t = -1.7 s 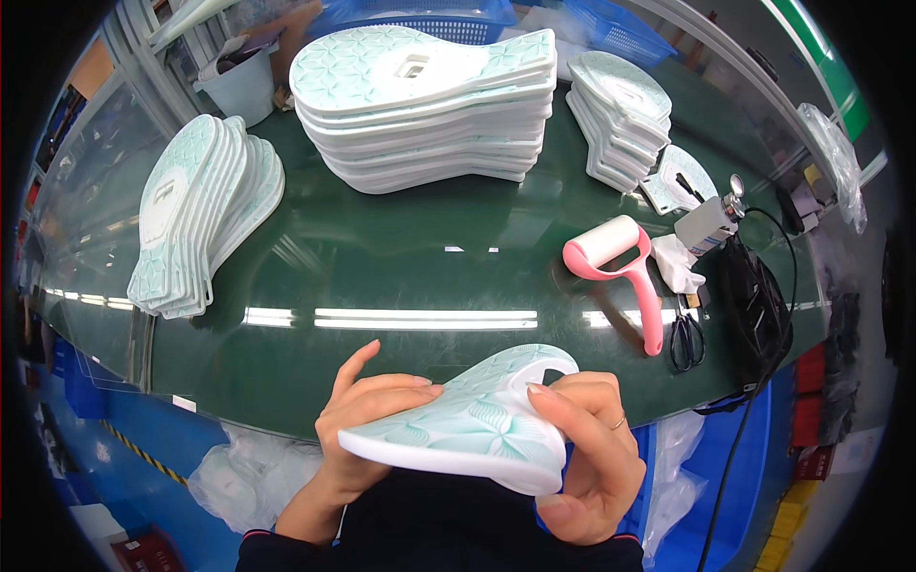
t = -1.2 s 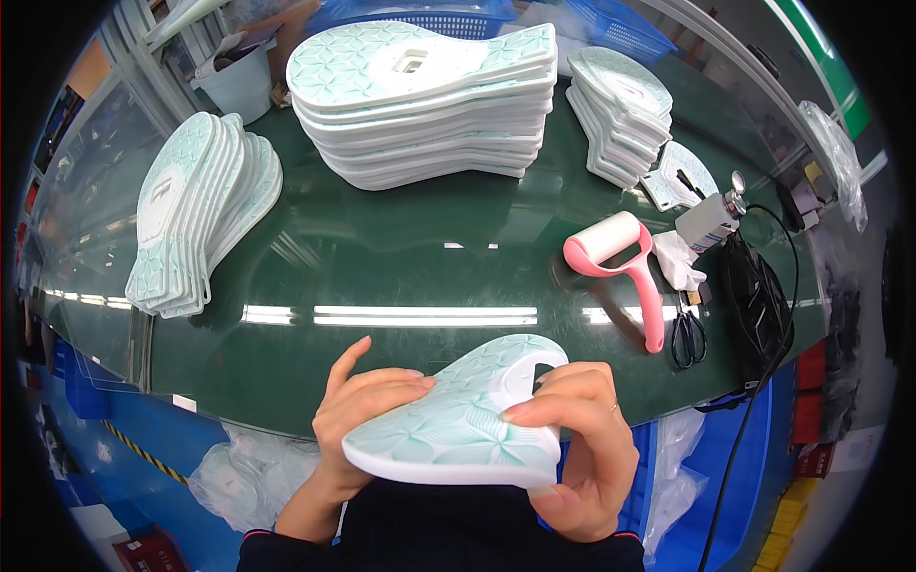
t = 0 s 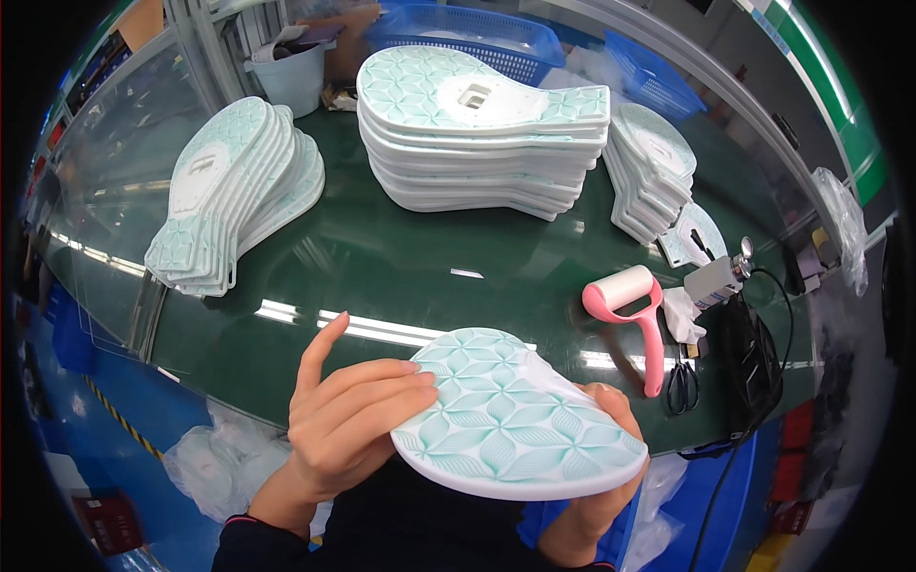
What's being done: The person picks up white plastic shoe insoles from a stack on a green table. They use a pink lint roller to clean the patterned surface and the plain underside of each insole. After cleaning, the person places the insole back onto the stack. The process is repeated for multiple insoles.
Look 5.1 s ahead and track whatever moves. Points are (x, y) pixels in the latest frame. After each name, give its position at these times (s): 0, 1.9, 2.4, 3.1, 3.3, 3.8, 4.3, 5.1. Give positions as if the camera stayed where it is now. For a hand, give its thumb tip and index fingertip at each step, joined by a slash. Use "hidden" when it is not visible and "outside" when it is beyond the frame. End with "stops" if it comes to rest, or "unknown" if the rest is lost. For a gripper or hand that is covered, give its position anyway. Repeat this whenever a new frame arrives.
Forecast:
white plastic insole with teal pattern: (508, 415) (485, 432) (488, 405) (504, 419) (496, 417) (521, 360) (474, 71) (471, 94)
white plastic insole with teal pattern: (199, 174) (199, 174) (199, 174) (199, 174) (199, 174) (199, 174) (199, 174) (197, 120)
left hand: (430, 407)/(426, 395) (472, 504)/(383, 464) (451, 453)/(410, 366) (483, 444)/(474, 455) (482, 446)/(473, 449) (420, 374)/(427, 348) (333, 31)/(314, 35) (170, 134)/(172, 131)
right hand: (583, 450)/(590, 394) (522, 425)/(569, 345) (538, 438)/(625, 353) (600, 457)/(619, 392) (586, 446)/(593, 397) (647, 432)/(565, 370) (668, 121)/(666, 102) (538, 365)/(527, 340)

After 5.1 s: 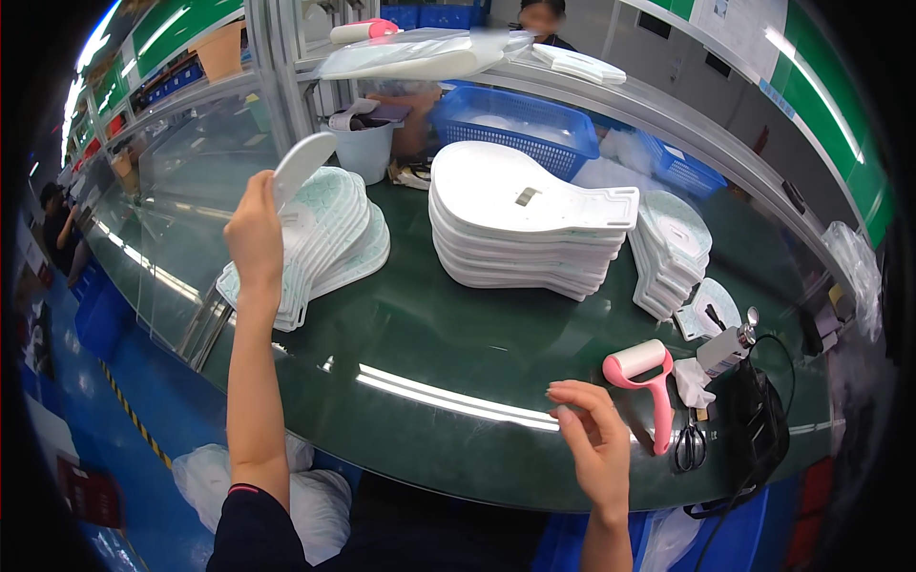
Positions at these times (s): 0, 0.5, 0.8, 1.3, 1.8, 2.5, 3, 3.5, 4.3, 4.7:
white plastic insole with teal pattern: (293, 174) (513, 388) (561, 404) (584, 414) (581, 415) (576, 402) (577, 413) (555, 406) (529, 388) (524, 406)
left hand: (270, 181)/(270, 178) (476, 427)/(489, 407) (471, 396)/(455, 332) (482, 457)/(484, 407) (466, 451)/(469, 417) (452, 443)/(451, 415) (452, 451)/(451, 426) (423, 437)/(417, 417) (375, 400)/(376, 384) (392, 421)/(390, 406)
right hand: (562, 413)/(555, 393) (498, 471)/(554, 385) (611, 442)/(595, 405) (688, 452)/(667, 413) (694, 467)/(680, 416) (691, 455)/(674, 404) (689, 458)/(673, 411) (682, 457)/(658, 405) (647, 474)/(607, 420) (612, 445)/(608, 408)

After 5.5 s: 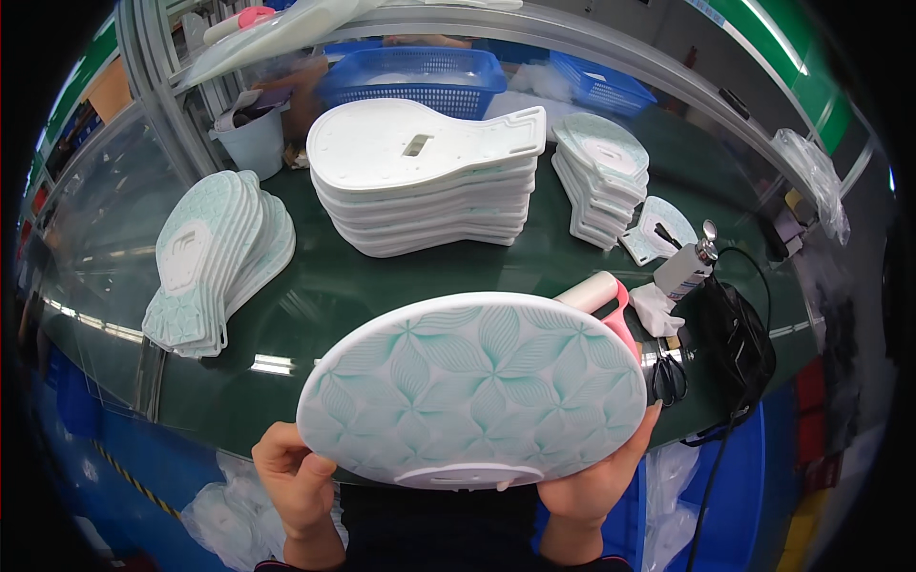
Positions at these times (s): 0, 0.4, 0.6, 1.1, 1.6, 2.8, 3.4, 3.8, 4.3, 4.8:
white plastic insole with teal pattern: (472, 396) (468, 424) (469, 441) (420, 449) (399, 435) (442, 424) (496, 379) (492, 376) (483, 381) (447, 360)
pink lint roller: (608, 307) (608, 307) (608, 307) (629, 299) (594, 397) hidden hidden hidden hidden hidden
left hand: (323, 456)/(317, 435) (340, 470)/(354, 390) (378, 435)/(405, 385) (360, 469)/(393, 396) (362, 456)/(382, 380) (349, 369)/(408, 327) (429, 490)/(380, 373) (420, 486)/(378, 385) (410, 487)/(365, 395) (369, 460)/(295, 364)
right hand: (661, 416)/(629, 355) (628, 410)/(597, 354) (633, 389)/(560, 353) (651, 336)/(653, 324) (652, 448)/(673, 387) (557, 455)/(519, 387) (576, 458)/(538, 422) (559, 465)/(533, 428) (544, 468)/(515, 429) (494, 472)/(454, 413)

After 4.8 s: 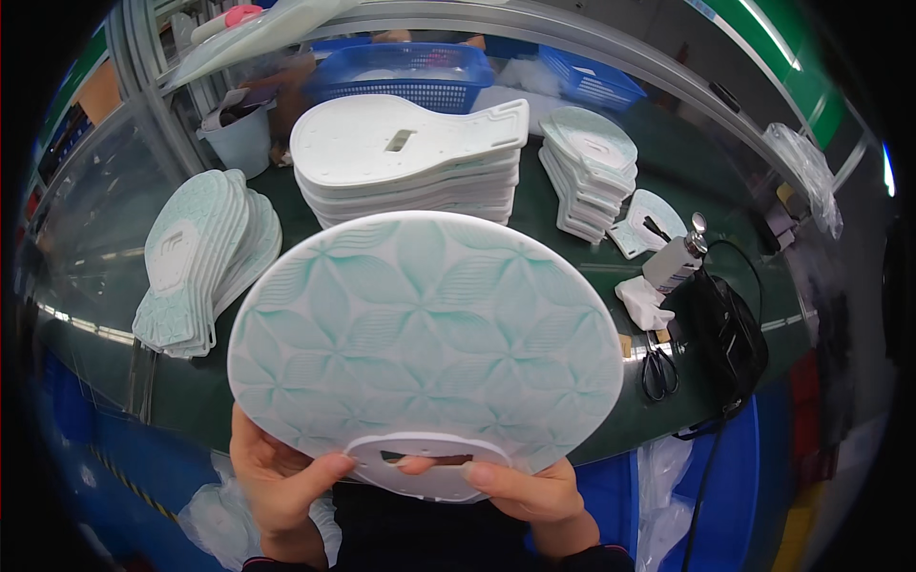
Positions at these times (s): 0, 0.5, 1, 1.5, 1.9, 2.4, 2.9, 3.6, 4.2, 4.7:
white plastic insole with teal pattern: (425, 357) (428, 351) (507, 295) (497, 310) (352, 343) (435, 389) (437, 387) (494, 312) (500, 318) (442, 357)
left hand: (349, 460)/(275, 364) (365, 500)/(327, 367) (399, 496)/(448, 442) (397, 539)/(448, 463) (453, 512)/(402, 341) (263, 423)/(360, 361) (328, 458)/(327, 366) (467, 568)/(456, 451) (471, 537)/(457, 425) (387, 448)/(360, 416)
right hand: (475, 472)/(433, 412) (590, 365)/(446, 337) (687, 227)/(559, 168) (645, 247)/(542, 169) (436, 447)/(365, 395) (567, 475)/(503, 405) (572, 420)/(497, 372) (729, 216)/(520, 168) (653, 232)/(536, 177) (530, 378)/(500, 309)

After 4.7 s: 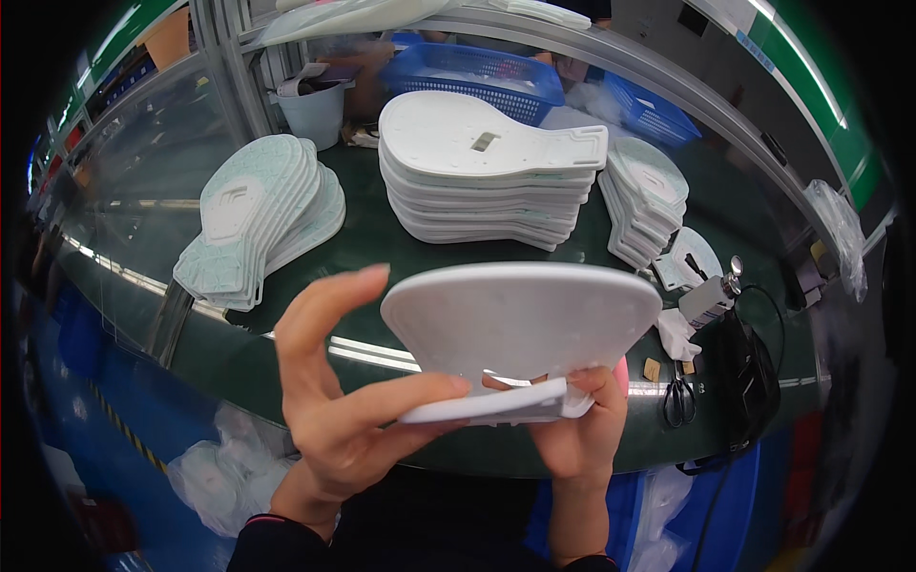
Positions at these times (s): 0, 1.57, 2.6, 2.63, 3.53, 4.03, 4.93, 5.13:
white plastic insole with teal pattern: (515, 343) (431, 414) (470, 403) (467, 398) (471, 408) (492, 416) (495, 433) (499, 444)
pink lint roller: (623, 375) (540, 445) (606, 320) stops
small tan block: (651, 369) (651, 369) (651, 369) (650, 370) (618, 429) (578, 488) (610, 463) (605, 488)
left hand: (458, 418)/(446, 382) (441, 428)/(456, 412) (449, 438)/(455, 430) (444, 430)/(451, 422) (464, 442)/(461, 429) (477, 461)/(485, 454) (470, 474)/(477, 465) (458, 489)/(459, 485)
right hand: (583, 377)/(562, 312) (594, 509)/(618, 425) (589, 396)/(603, 356) (599, 378)/(612, 343) (661, 371)/(666, 375) (518, 490)/(565, 462) (565, 459)/(618, 435) (581, 481)/(619, 461)

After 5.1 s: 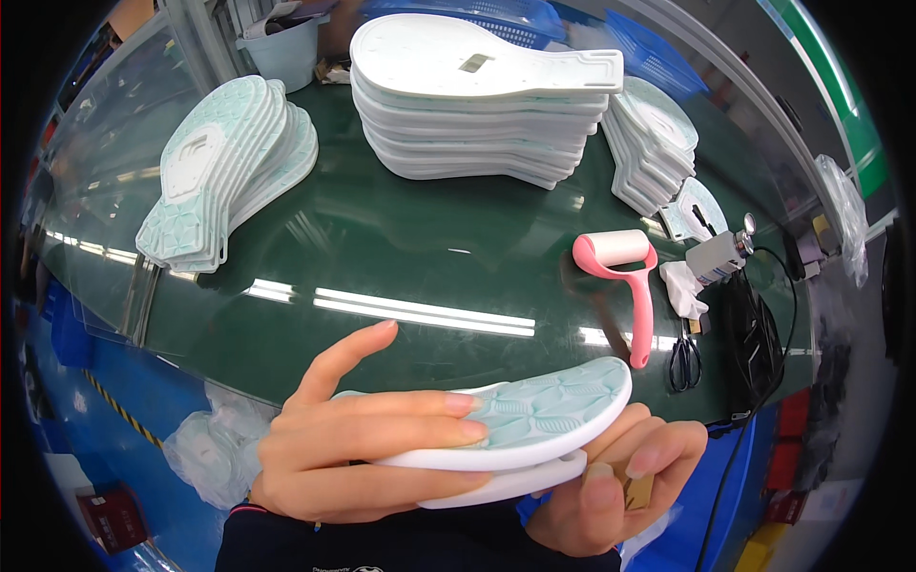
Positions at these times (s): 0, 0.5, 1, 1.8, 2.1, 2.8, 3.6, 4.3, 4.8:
white plastic insole with teal pattern: (501, 426) (484, 414) (474, 400) (452, 383) (456, 364) (422, 358) (445, 394) (483, 411) (492, 395)
pink lint roller: (623, 272) (623, 272) (633, 274) (638, 279) (661, 433) (610, 442) (612, 273) stops
small tan block: (633, 486) (684, 334) (675, 328) (653, 315) stops
left hand: (450, 486)/(451, 477) (448, 463)/(433, 457) (454, 458)/(434, 438) (436, 438)/(416, 417) (430, 411)/(438, 405) (408, 403)/(420, 392) (466, 487)/(494, 493) (459, 489)/(451, 452) (464, 436)/(468, 411)
right hand: (603, 477)/(645, 448) (700, 326)/(702, 308) (652, 302)/(664, 288) (674, 310)/(670, 304) (714, 398)/(682, 385) (675, 482)/(675, 404) (507, 431)/(514, 369) (523, 434)/(530, 434) (521, 436)/(530, 414)

